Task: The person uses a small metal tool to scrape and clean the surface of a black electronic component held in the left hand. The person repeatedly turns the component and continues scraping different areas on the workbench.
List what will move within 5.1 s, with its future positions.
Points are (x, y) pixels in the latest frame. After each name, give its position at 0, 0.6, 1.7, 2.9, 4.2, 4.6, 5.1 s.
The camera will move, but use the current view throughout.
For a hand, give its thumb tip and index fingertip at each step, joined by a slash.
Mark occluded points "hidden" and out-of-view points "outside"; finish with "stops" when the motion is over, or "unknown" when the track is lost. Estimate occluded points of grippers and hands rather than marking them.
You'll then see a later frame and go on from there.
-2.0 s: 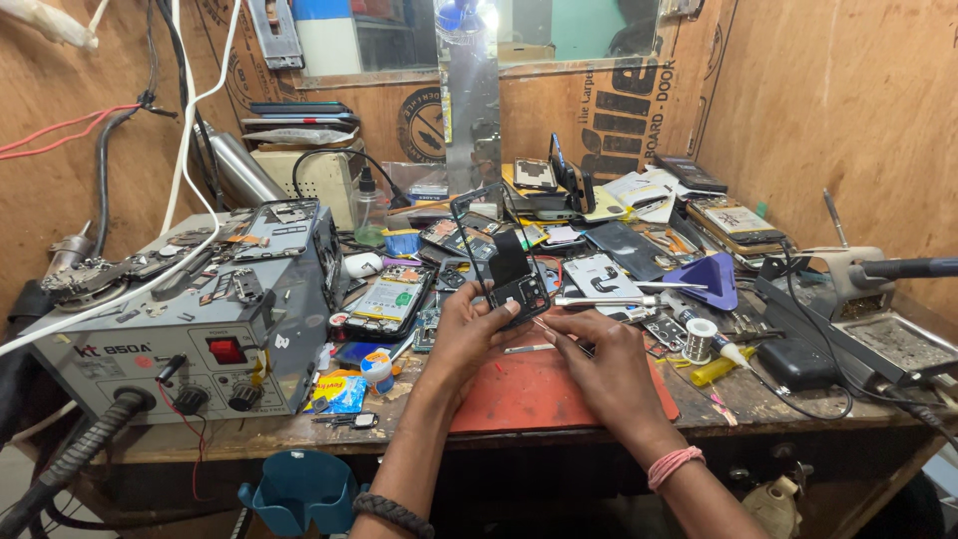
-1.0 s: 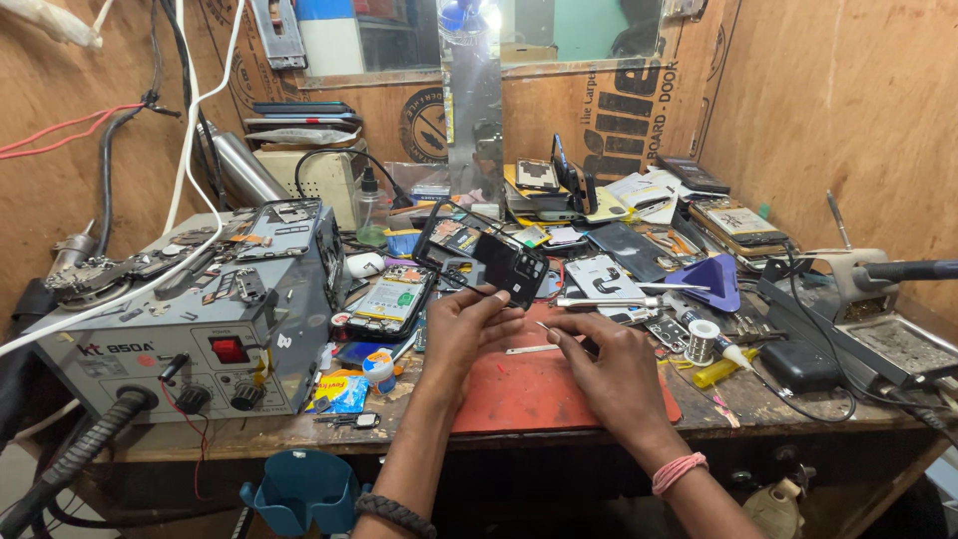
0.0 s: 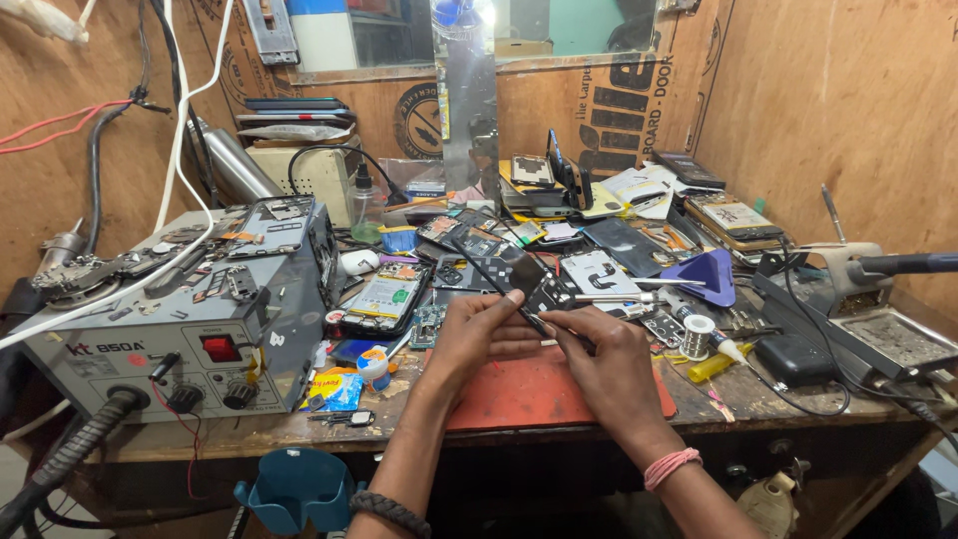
black phone mid-frame: (513, 281) (509, 273) (495, 267) (493, 267) (529, 297) (478, 269) (495, 275)
metal tweezers: (560, 329) (565, 330) (564, 332) (572, 332) (580, 325) (575, 329) hidden
left hand: (516, 292)/(534, 312) (513, 289)/(527, 312) (503, 285)/(516, 310) (507, 286)/(521, 305) (539, 326)/(533, 306) (479, 281)/(479, 277) (499, 291)/(495, 281)
right hand: (553, 331)/(546, 313) (558, 332)/(549, 317) (561, 331)/(552, 319) (564, 328)/(566, 315) (567, 324)/(576, 322) (584, 337)/(580, 306) (559, 339)/(560, 313)

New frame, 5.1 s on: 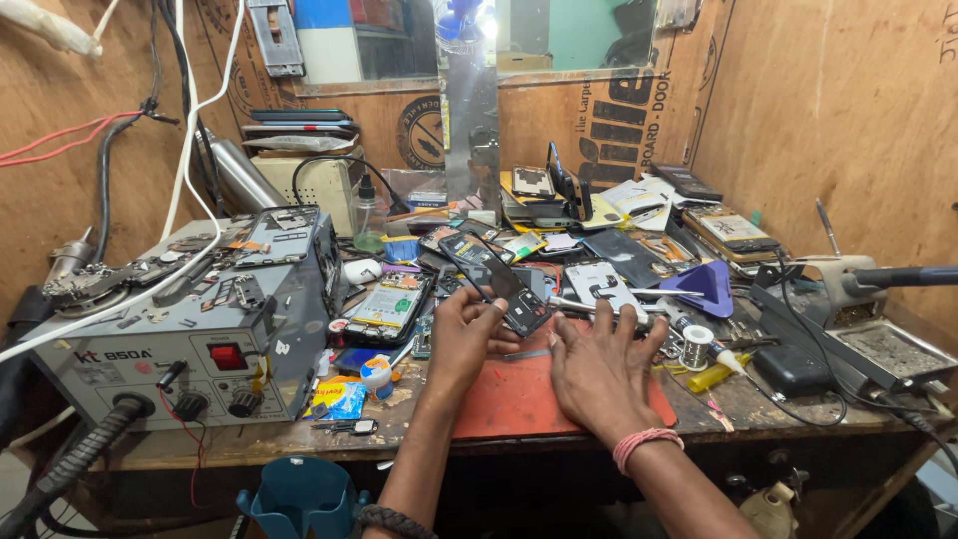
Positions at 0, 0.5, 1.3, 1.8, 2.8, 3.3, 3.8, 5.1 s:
black phone mid-frame: (497, 284) (491, 290) (483, 284) (488, 287) (505, 288) (511, 284) (510, 287) (405, 289)
silver metal scraper knife: (596, 308) (571, 283) (541, 308) (573, 309) (581, 327) (583, 329) (582, 327) (602, 319)
left hand: (501, 300)/(497, 291) (503, 303)/(500, 301) (501, 302)/(497, 301) (502, 305)/(495, 302) (516, 315)/(515, 310) (520, 319)/(520, 312) (514, 319)/(513, 312) (431, 264)/(434, 261)
right hand: (560, 349)/(561, 323) (558, 337)/(579, 297) (554, 329)/(556, 314) (576, 311)/(578, 305) (550, 332)/(538, 326) (548, 336)/(540, 329) (553, 334)/(550, 332) (573, 320)/(562, 316)

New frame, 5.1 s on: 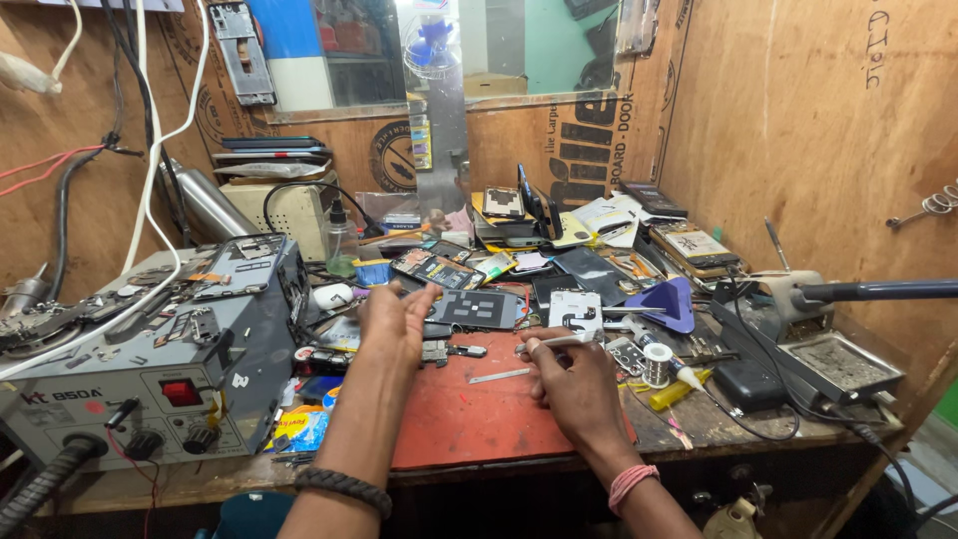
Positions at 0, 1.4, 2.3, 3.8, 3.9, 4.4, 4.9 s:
grey phone back cover with black patches: (476, 308) (474, 255) (522, 322) (478, 306) (486, 316) (499, 328) (503, 330)
silver metal scraper knife: (560, 341) (577, 344) (603, 348) (592, 327) (584, 328) (547, 346) (542, 342)
left hand: (396, 290)/(401, 286) (492, 264)/(497, 252) (458, 307)/(479, 315) (464, 314)/(461, 312) (478, 324)/(469, 316) (496, 345)/(494, 312) (498, 346)/(499, 313)
right hand: (533, 343)/(523, 339) (554, 331)/(539, 324) (576, 323)/(560, 330) (569, 321)/(552, 322) (554, 324)/(535, 347) (521, 350)/(524, 348) (517, 349)/(516, 359)

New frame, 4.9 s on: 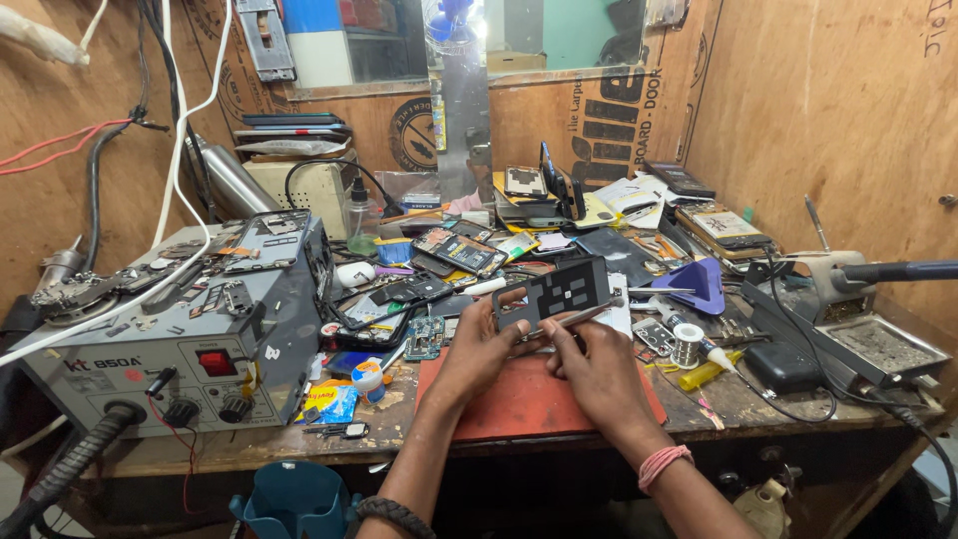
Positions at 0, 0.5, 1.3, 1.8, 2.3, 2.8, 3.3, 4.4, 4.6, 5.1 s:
grey phone back cover with black patches: (551, 298) (549, 301) (553, 301) (524, 284) (546, 288) (549, 293) stops
silver metal scraper knife: (573, 319) (570, 322) (579, 318) (545, 302) (570, 333) (561, 339) (570, 328) (565, 332) (569, 328) (562, 338)
left hand: (527, 322)/(528, 290) (523, 324)/(527, 292) (528, 325)/(531, 290) (502, 308)/(505, 284) (517, 316)/(522, 295) (521, 318)/(525, 297) (526, 319)/(530, 299) (526, 322)/(531, 302) (524, 323)/(532, 301) (521, 325)/(525, 306)
right hand: (548, 325)/(546, 336) (551, 328)/(549, 328) (557, 322)/(555, 337) (577, 305)/(577, 343) (545, 336)/(546, 329) (532, 347)/(526, 334) (545, 329)/(547, 328) (534, 339)/(532, 330) (543, 332)/(541, 329) (529, 349)/(525, 336)

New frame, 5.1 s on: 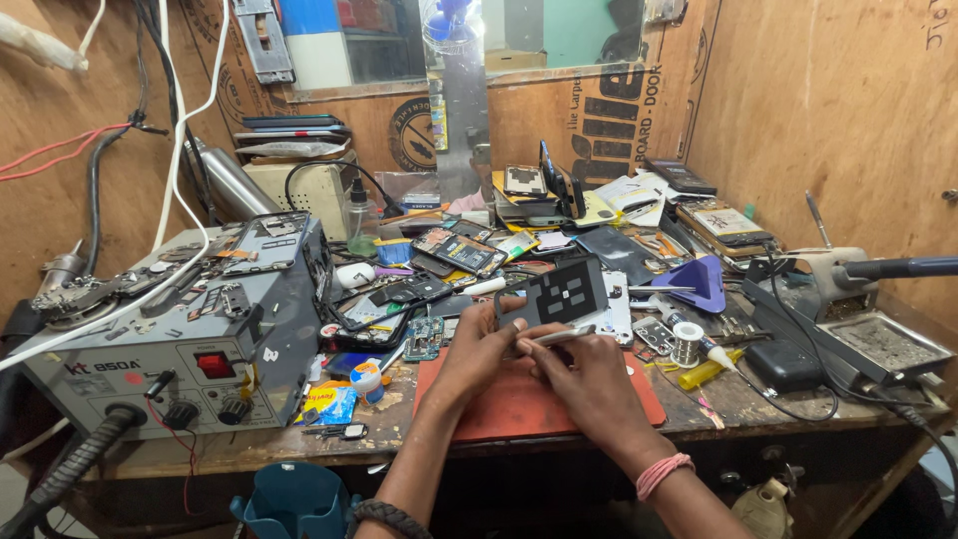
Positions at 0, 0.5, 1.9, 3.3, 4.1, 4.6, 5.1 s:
grey phone back cover with black patches: (551, 296) (554, 283) (552, 290) (465, 270) (474, 267) (493, 280) (498, 280)
silver metal scraper knife: (560, 337) (569, 324) (577, 323) (522, 358) (556, 328) (576, 311) (578, 312)
left hand: (520, 324)/(524, 305) (531, 319)/(536, 300) (531, 321)/(540, 308) (504, 300)/(501, 296) (507, 307)/(509, 302) (517, 321)/(522, 315) (520, 323)/(528, 310)
right hand: (527, 348)/(523, 335) (540, 331)/(541, 329) (550, 325)/(548, 326) (529, 360)/(543, 359) (555, 337)/(550, 324) (569, 318)/(575, 318) (569, 319)/(577, 319)

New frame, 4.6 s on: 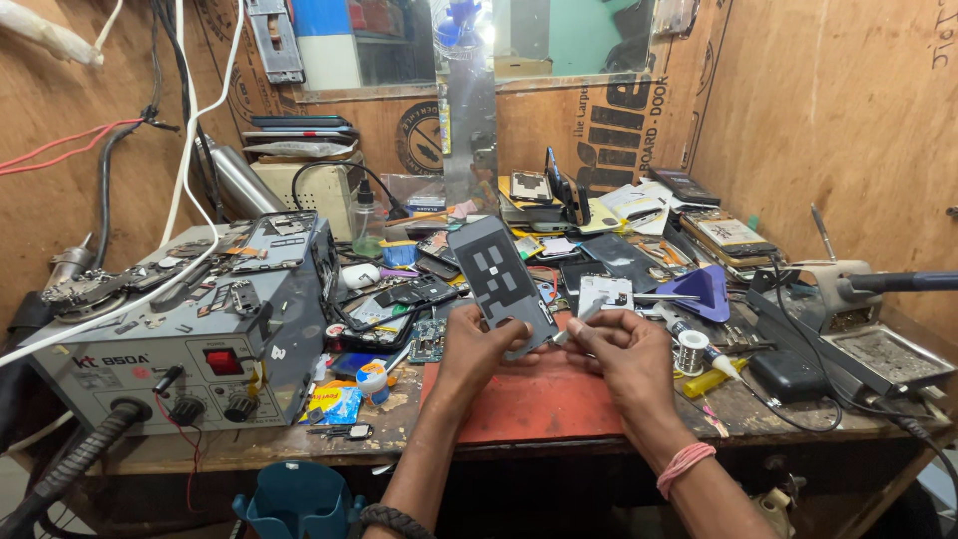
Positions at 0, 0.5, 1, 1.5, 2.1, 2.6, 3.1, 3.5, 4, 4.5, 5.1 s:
grey phone back cover with black patches: (500, 284) (505, 284) (506, 282) (512, 281) (513, 282) (513, 282) (515, 282) (515, 282) (511, 282) (522, 282) (547, 287)

